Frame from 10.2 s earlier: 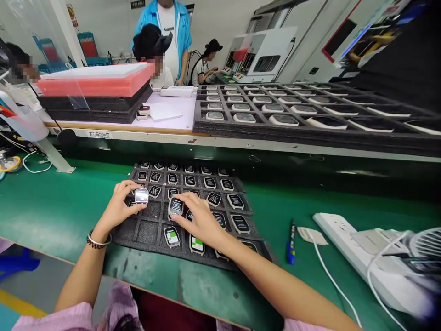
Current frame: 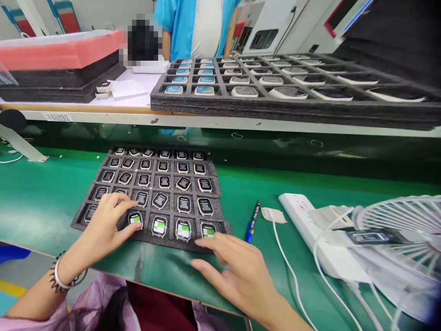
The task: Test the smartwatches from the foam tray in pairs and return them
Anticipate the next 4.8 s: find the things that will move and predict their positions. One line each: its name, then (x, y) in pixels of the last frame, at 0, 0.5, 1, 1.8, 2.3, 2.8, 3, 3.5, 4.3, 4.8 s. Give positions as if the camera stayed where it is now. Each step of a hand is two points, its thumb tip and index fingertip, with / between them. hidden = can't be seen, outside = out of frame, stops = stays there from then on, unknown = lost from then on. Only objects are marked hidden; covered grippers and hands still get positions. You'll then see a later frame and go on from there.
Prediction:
smartwatch with silver case: (135, 221) (136, 220) (132, 195) (148, 155) (150, 155) (148, 156) (148, 156) (147, 155) hidden hidden
smartwatch with silver case: (160, 226) (160, 225) (157, 204) (168, 151) (169, 151) (167, 152) (167, 152) (165, 151) (151, 168) (156, 221)
left hand: (137, 220)/(138, 204) (134, 226)/(136, 213) (134, 208)/(134, 188) (153, 155)/(152, 145) (149, 155)/(153, 146) (148, 154)/(152, 147) (146, 153)/(151, 147) (150, 156)/(151, 145) unknown
right hand: (196, 258)/(197, 249) (161, 232)/(164, 220) (157, 215)/(153, 199) (161, 156)/(165, 143) (162, 149)/(168, 144) (162, 157)/(165, 145) (162, 156)/(164, 145) (161, 157)/(163, 143) (147, 184)/(151, 150) (151, 259)/(133, 202)

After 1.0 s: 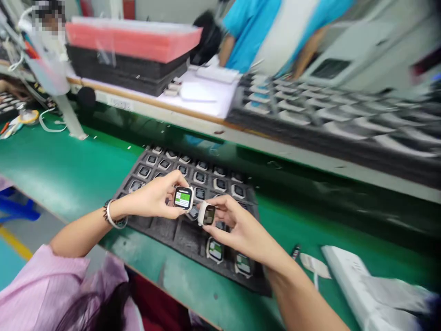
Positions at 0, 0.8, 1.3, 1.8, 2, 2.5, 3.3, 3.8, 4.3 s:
smartwatch with silver case: (183, 198) (210, 161) (213, 163) (211, 164) (211, 163) (210, 161) hidden hidden (200, 146)
smartwatch with silver case: (207, 214) (239, 164) (242, 165) (239, 166) (239, 166) (237, 164) (262, 185) (289, 251) (285, 162)
left hand: (184, 211)/(188, 192) (222, 164)/(216, 153) (217, 163)/(219, 154) (215, 161)/(216, 155) (214, 160)/(216, 154) (217, 164)/(216, 152) unknown
right hand: (203, 225)/(202, 208) (232, 168)/(234, 154) (239, 162)/(237, 157) (233, 169)/(236, 157) (234, 168)/(234, 157) (232, 169)/(234, 154) (248, 200)/(259, 164) (253, 286)/(303, 231) (298, 174)/(275, 145)

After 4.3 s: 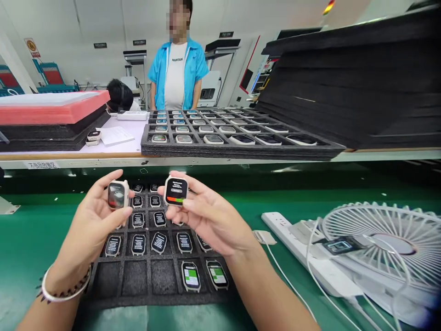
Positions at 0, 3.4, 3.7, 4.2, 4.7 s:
smartwatch with silver case: (118, 195) (104, 193) (140, 195) (146, 196) (147, 199)
smartwatch with silver case: (176, 190) hidden (160, 193) (164, 195) (166, 196)
left hand: (135, 206)/(121, 171) (89, 187)/(105, 172) (149, 204)/(140, 177) (148, 203)/(145, 181) (148, 201)/(149, 185)

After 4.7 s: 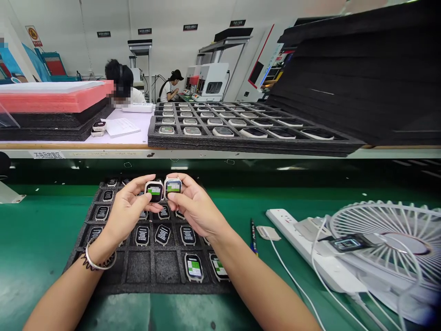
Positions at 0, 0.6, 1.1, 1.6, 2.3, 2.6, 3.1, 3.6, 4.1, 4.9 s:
smartwatch with silver case: (154, 191) (150, 178) (114, 99) (120, 93) (124, 62) outside (131, 146) (133, 204) (136, 206) (137, 209)
smartwatch with silver case: (173, 188) (168, 177) (146, 96) (151, 90) (168, 49) outside (166, 141) (152, 201) (154, 204) (154, 205)
left hand: (154, 193)/(155, 177) (149, 183)/(147, 163) (115, 107)/(111, 64) (126, 110)/(125, 58) (145, 90)/(121, 21) (154, 37)/outside (150, 164)/(131, 115) (144, 209)/(136, 187) (141, 211)/(137, 191) (140, 217)/(138, 194)
right hand: (167, 195)/(168, 180) (170, 169)/(163, 164) (147, 76)/(137, 73) (148, 83)/(140, 72) (172, 82)/(159, 24) unknown

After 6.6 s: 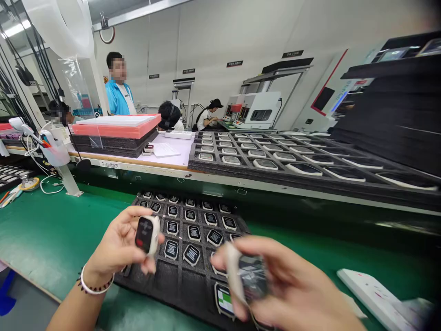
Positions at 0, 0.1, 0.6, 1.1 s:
smartwatch with silver case: (147, 234) (161, 220) (168, 226) (167, 228)
smartwatch with silver case: (247, 274) (205, 232) (195, 226) (188, 228)
left hand: (146, 257)/(150, 213) (165, 235)/(161, 205) (172, 223)/(167, 217) (173, 243)/(168, 218)
right hand: (239, 299)/(219, 247) (204, 252)/(196, 217) (186, 226)/(188, 219) (186, 244)/(183, 214)

